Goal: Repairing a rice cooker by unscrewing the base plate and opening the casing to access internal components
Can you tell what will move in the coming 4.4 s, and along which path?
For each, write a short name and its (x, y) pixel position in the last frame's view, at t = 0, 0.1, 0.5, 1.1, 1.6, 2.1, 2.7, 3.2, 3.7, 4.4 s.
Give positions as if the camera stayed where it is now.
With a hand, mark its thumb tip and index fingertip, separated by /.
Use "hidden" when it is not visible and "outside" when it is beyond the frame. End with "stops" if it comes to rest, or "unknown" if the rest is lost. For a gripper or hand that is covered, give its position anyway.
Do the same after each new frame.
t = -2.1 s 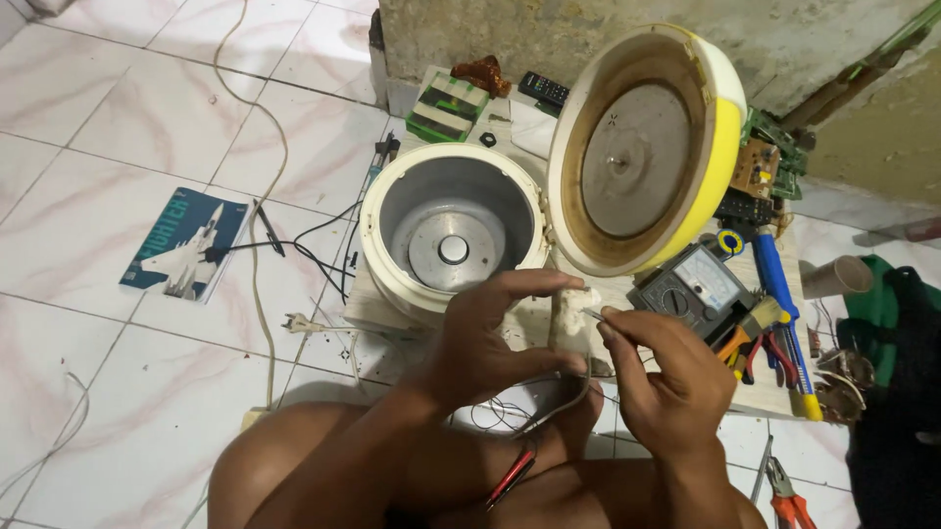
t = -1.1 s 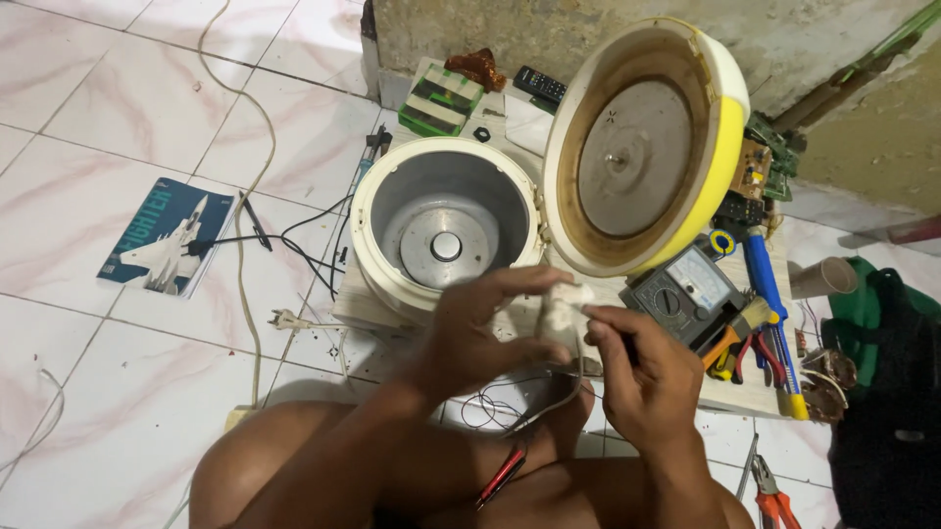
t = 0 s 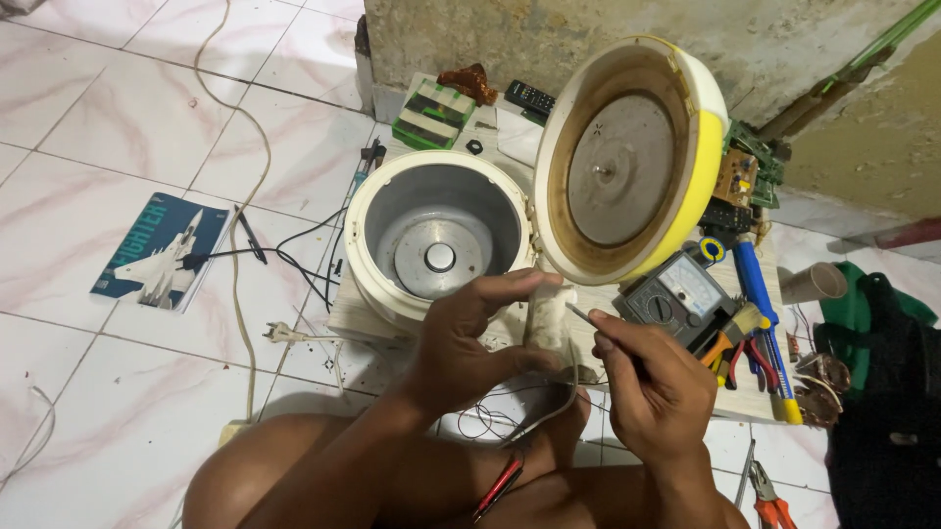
small translucent plastic cup: (548, 323) (553, 329) (559, 345) (553, 329) (535, 317) (547, 330) (553, 335) (552, 324) (555, 328) (551, 342)
thin metal screwdriver shaft: (582, 316) (582, 314) (584, 340) (586, 334) (595, 341) (577, 360) (572, 339) (567, 334) (587, 319) (575, 347)
soiled crumpled tissue wad: (551, 309) (554, 316) (559, 335) (553, 322) (535, 310) (545, 323) (554, 314) (552, 307) (552, 307) (549, 336)
left hand: (556, 369)/(538, 283) (560, 375)/(547, 289) (565, 392)/(554, 306) (556, 369)/(551, 290) (539, 361)/(529, 273) (547, 376)/(542, 288) (563, 376)/(544, 297) (564, 366)/(540, 292) (564, 370)/(543, 289) (556, 382)/(550, 300)
right hand: (607, 339)/(599, 321) (605, 337)/(595, 319) (600, 356)/(584, 342) (617, 351)/(604, 339) (625, 356)/(617, 341) (599, 367)/(590, 362) (592, 353)/(588, 341) (587, 351)/(582, 340) (605, 338)/(603, 325) (586, 347)/(572, 347)

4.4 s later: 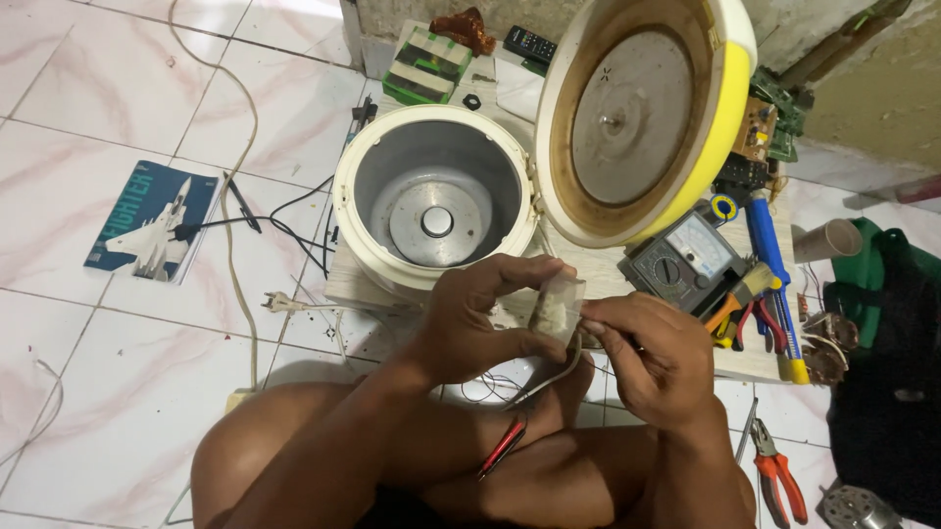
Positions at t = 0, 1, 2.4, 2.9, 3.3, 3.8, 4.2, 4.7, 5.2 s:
small translucent plastic cup: (556, 310) (551, 304) (565, 305) (557, 296) (558, 295) (559, 291) (553, 286) (563, 301) (563, 298)
thin metal screwdriver shaft: (581, 314) hidden (587, 312) (575, 327) (577, 305) (579, 280) (587, 295) (582, 302) (611, 267)
soiled crumpled tissue wad: (553, 304) (559, 280) (562, 302) (553, 293) (557, 283) (551, 265) (551, 263) (564, 279) (569, 269)
left hand: (561, 351)/(555, 265) (569, 345)/(548, 260) (570, 341)/(557, 258) (564, 343)/(547, 257) (568, 340)/(547, 264) (569, 323)/(544, 246) (561, 330)/(530, 250) (579, 336)/(551, 260) (581, 339)/(551, 250)
right hand: (593, 315)/(578, 315) (589, 323)/(587, 310) (601, 317)/(589, 311) (592, 334)/(587, 328) (588, 327)/(584, 319) (599, 301)/(593, 296) (609, 311)/(604, 301) (596, 316)/(586, 307) (624, 286)/(618, 280)

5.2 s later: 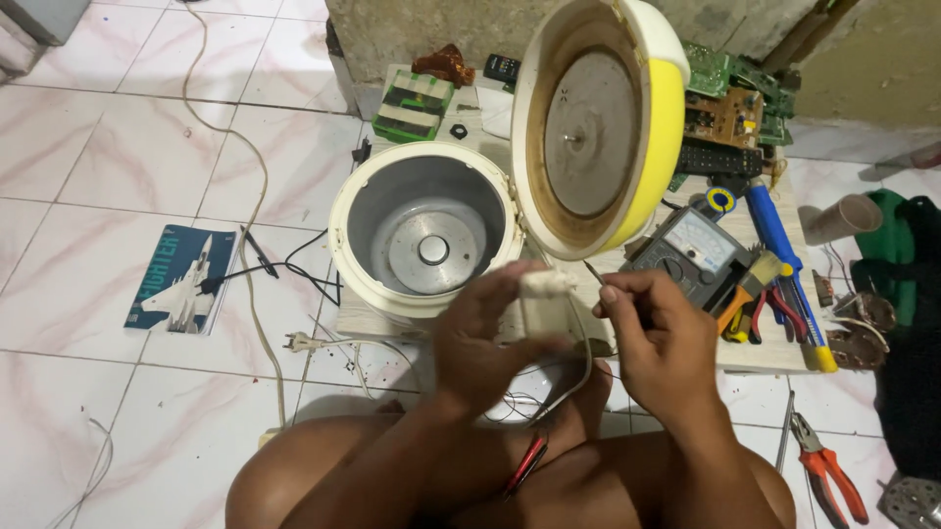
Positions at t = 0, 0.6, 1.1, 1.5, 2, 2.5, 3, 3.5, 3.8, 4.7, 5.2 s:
small translucent plastic cup: (545, 310) (558, 319) (554, 312) (550, 308) (549, 306) (539, 296) (556, 316) (564, 322) (564, 327) (563, 308) (570, 314)
thin metal screwdriver shaft: (594, 275) (572, 312) (566, 307) (558, 300) (611, 278) (616, 296) (600, 301) (594, 323) (590, 307) (581, 273) (589, 290)
left hand: (568, 349)/(529, 266) (579, 357)/(538, 283) (577, 344)/(536, 279) (573, 339)/(533, 277) (568, 347)/(528, 264) (530, 314)/(542, 264) (561, 359)/(544, 267) (569, 368)/(555, 274) (576, 377)/(553, 282) (523, 282)/(557, 302) (527, 283)/(594, 317)
right hand: (609, 292)/(603, 286) (590, 324)/(582, 321) (588, 325)/(579, 313) (581, 320)/(575, 314) (630, 298)/(623, 290) (633, 305)/(628, 284) (619, 302)/(612, 296) (611, 317)/(603, 317) (595, 328)/(591, 326) (592, 307)/(590, 280) (634, 344)/(613, 285)

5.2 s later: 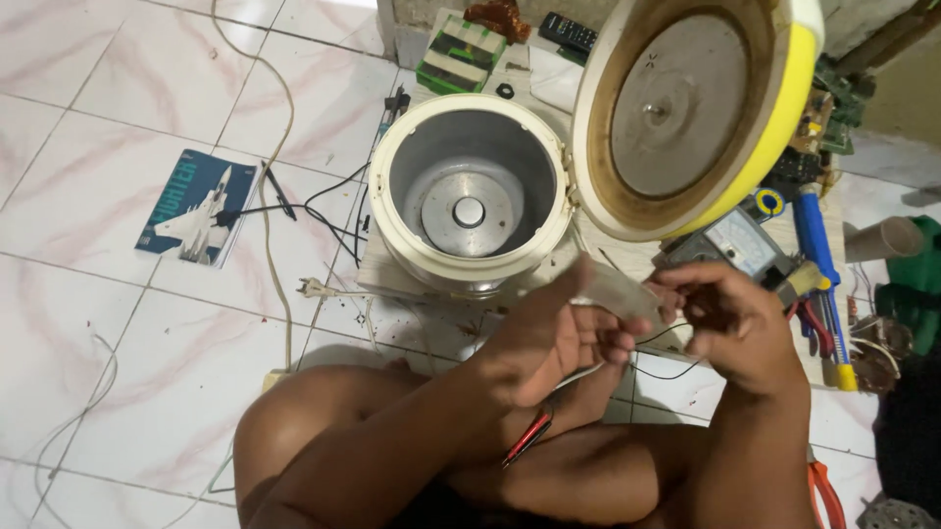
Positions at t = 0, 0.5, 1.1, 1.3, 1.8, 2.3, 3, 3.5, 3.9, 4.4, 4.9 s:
yellow and white rice cooker: (470, 191) (470, 191) (474, 189) (475, 187) (457, 169) (451, 188) (416, 184) (437, 191) (447, 194) (456, 194) (459, 192)
small translucent plastic cup: (620, 297) (644, 349) (717, 290) (632, 325) (661, 293) (636, 271) (583, 241) (579, 249) (584, 239) (570, 263) (570, 263)
left hand: (583, 258)/(642, 304) (623, 307)/(638, 354) (587, 291)/(584, 312) (525, 255)/(525, 220) (334, 175)/(347, 130) (463, 188)/(383, 121) (517, 181)/(523, 136) (556, 218)/(566, 178) (596, 181)/(573, 176) (555, 135)/(554, 125) (556, 145)/(558, 121)
right hand: (678, 337)/(661, 274) (661, 393)/(622, 312) (717, 339)/(712, 259) (628, 375)/(643, 289) (653, 329)/(690, 259) (629, 299)/(676, 241) (634, 303)/(684, 244) (627, 307)/(653, 256) (631, 293)/(651, 254) (787, 270)/(774, 276) (659, 304)/(647, 302)

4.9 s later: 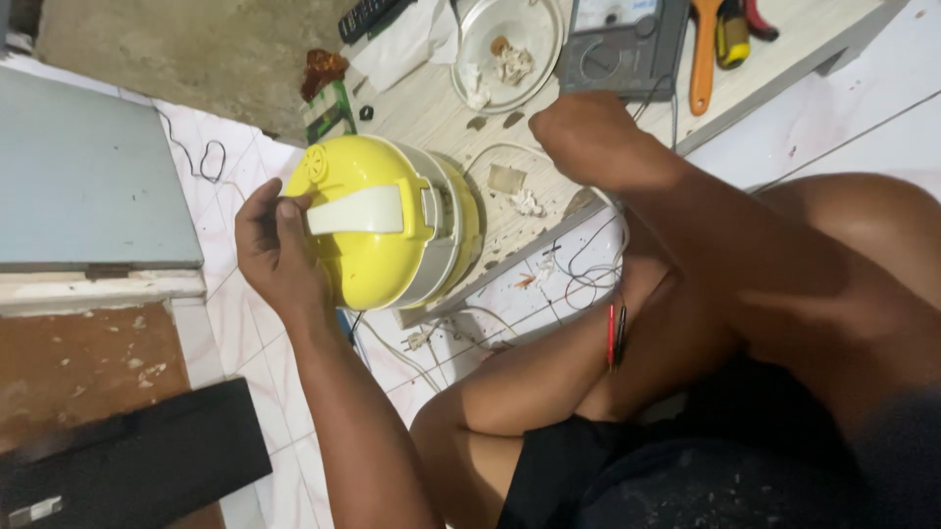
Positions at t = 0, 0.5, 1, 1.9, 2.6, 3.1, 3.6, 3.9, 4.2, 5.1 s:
yellow and white rice cooker: (385, 222) (385, 220) (385, 217) (386, 217) (376, 221) (346, 242) (364, 231) stops
thin metal screwdriver shaft: (558, 121) (509, 102) (465, 196) (455, 203) hidden hidden hidden (546, 133) stops
small white tissue piece: (475, 85) (475, 85) (475, 85) (475, 85) (475, 85) (478, 113) (482, 149) (454, 197) (451, 212) (455, 200)
left hand: (283, 203)/(273, 187) (287, 212)/(282, 183) (297, 195)/(291, 177) (295, 193)/(297, 175) (291, 200)/(289, 179) (275, 210)/(291, 190) (271, 196)/(289, 176) stops
right hand: (589, 137)/(576, 149) (537, 128)/(533, 127) (493, 186)/(461, 188) (491, 192)/(476, 199) (556, 138)/(545, 153) (464, 113)/(458, 98) (477, 143)/(469, 135) (457, 209)/(443, 189) (447, 217)/(439, 209) (450, 219)/(444, 217)

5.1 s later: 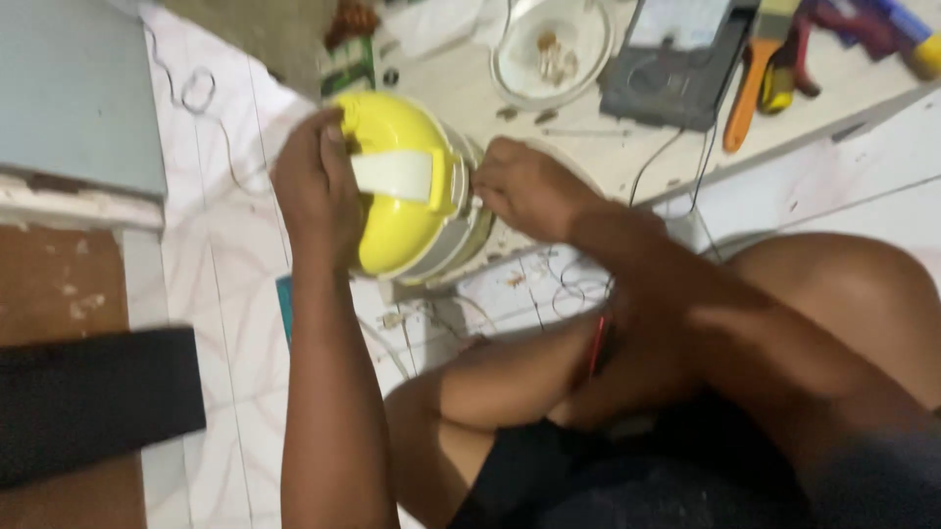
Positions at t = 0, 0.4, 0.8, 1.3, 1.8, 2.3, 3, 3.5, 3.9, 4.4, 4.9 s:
small white tissue piece: (488, 176) (493, 171) (484, 191) (487, 189) (490, 186) (477, 211) (488, 207) (467, 171) (470, 156) (440, 154) (432, 156)
right hand: (481, 195)/(474, 192) (495, 169)/(490, 161) (484, 197)/(467, 187) (476, 215)/(473, 212) (480, 189)/(475, 186) (482, 220)/(473, 214) (483, 218)/(475, 216) (474, 177)/(466, 169) (474, 167)/(470, 155) (452, 166)/(437, 147) (441, 171)/(436, 160)

